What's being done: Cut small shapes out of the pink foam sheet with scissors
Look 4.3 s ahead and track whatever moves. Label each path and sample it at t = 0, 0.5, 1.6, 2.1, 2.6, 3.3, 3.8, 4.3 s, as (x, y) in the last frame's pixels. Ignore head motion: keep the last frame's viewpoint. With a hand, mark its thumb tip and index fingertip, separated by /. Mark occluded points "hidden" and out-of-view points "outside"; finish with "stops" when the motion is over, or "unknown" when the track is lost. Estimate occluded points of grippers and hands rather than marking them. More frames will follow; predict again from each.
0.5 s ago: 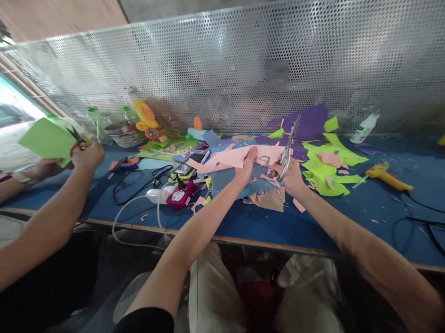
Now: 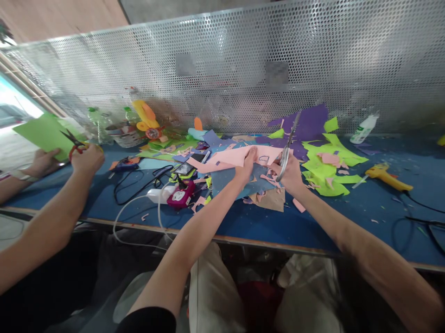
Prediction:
silver metal scissors: (286, 153) (270, 156) (314, 142) (309, 143) (303, 144) (290, 151) (283, 153) (282, 172)
large pink foam sheet: (237, 158) (237, 159) (244, 111) (255, 59) (272, 145) stops
small pink foam piece with drawn outline: hidden hidden (294, 144) (289, 146) (284, 148) (272, 154) (261, 149) (261, 153)
right hand: (268, 165)/(278, 160) (269, 169)/(274, 165) (299, 147)/(307, 150) unknown

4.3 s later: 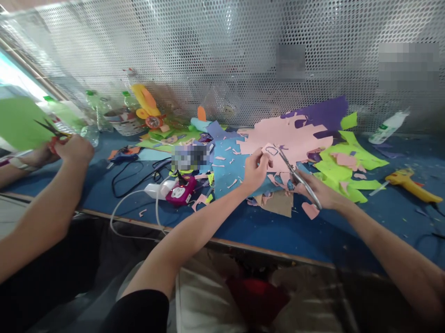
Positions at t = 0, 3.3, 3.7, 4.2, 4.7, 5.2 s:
small pink foam piece with drawn outline: (271, 151) (277, 158) (277, 159) (277, 158) (276, 154) (274, 153)
left hand: (267, 154)/(268, 165) (280, 158)/(276, 168) (281, 163)/(277, 170) (282, 161)/(272, 168) (283, 157)/(275, 163) (280, 151)/(272, 155)

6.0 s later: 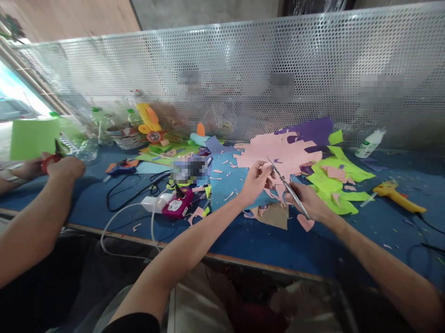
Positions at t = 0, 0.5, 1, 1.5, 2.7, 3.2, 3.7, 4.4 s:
left hand: (275, 166)/(270, 170) (277, 167)/(274, 173) (277, 168)/(274, 175) (276, 168)/(272, 176) (270, 167)/(267, 177) (274, 169)/(270, 179) (274, 171)/(269, 181) (277, 173)/(272, 182)

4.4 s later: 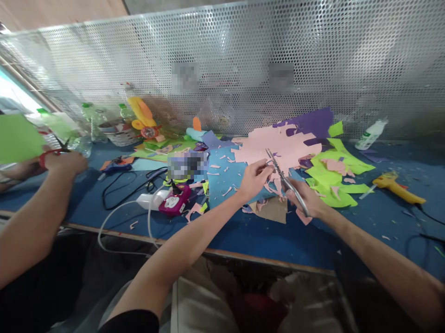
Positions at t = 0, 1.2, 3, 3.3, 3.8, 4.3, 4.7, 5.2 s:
small pink foam piece with drawn outline: (270, 164) (282, 180) (273, 168) stops
left hand: (274, 168)/(270, 177) (282, 186)/(271, 190) (276, 166)/(271, 179) (277, 166)/(274, 179) (276, 166)/(274, 179) (275, 166)/(274, 179) (277, 167)/(273, 180) (278, 169)/(275, 182)

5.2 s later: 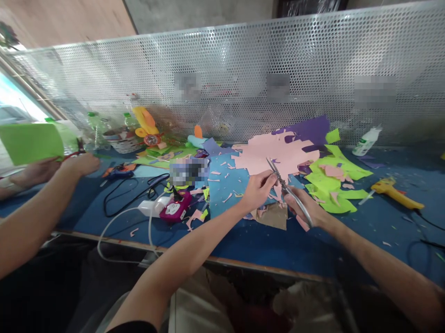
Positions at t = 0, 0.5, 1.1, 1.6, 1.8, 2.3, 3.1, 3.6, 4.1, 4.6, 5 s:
silver metal scissors: (284, 186) (284, 186) (312, 168) (299, 175) (299, 174) (296, 178) (284, 186) stops
small pink foam piece with drawn outline: (274, 175) (275, 176) (284, 185) (284, 185) (282, 184) (275, 177) (271, 172) stops
left hand: (278, 175)/(275, 188) (279, 176)/(276, 189) (285, 188)/(276, 197) (285, 190)/(276, 198) (285, 186)/(274, 195) (278, 177)/(273, 187) (274, 173)/(270, 185) (275, 173)/(267, 185) (276, 173)/(266, 185) (276, 173)/(271, 185) (274, 172)/(272, 184)
right hand: (283, 197)/(285, 202) (282, 197)/(285, 204) (290, 185)/(295, 182) (287, 187)/(294, 185) (287, 188)/(294, 185) (285, 190)/(290, 190) (281, 196)/(286, 204) (282, 195)/(287, 202) (283, 195)/(288, 201) (282, 194)/(289, 201) (281, 195)/(285, 201)

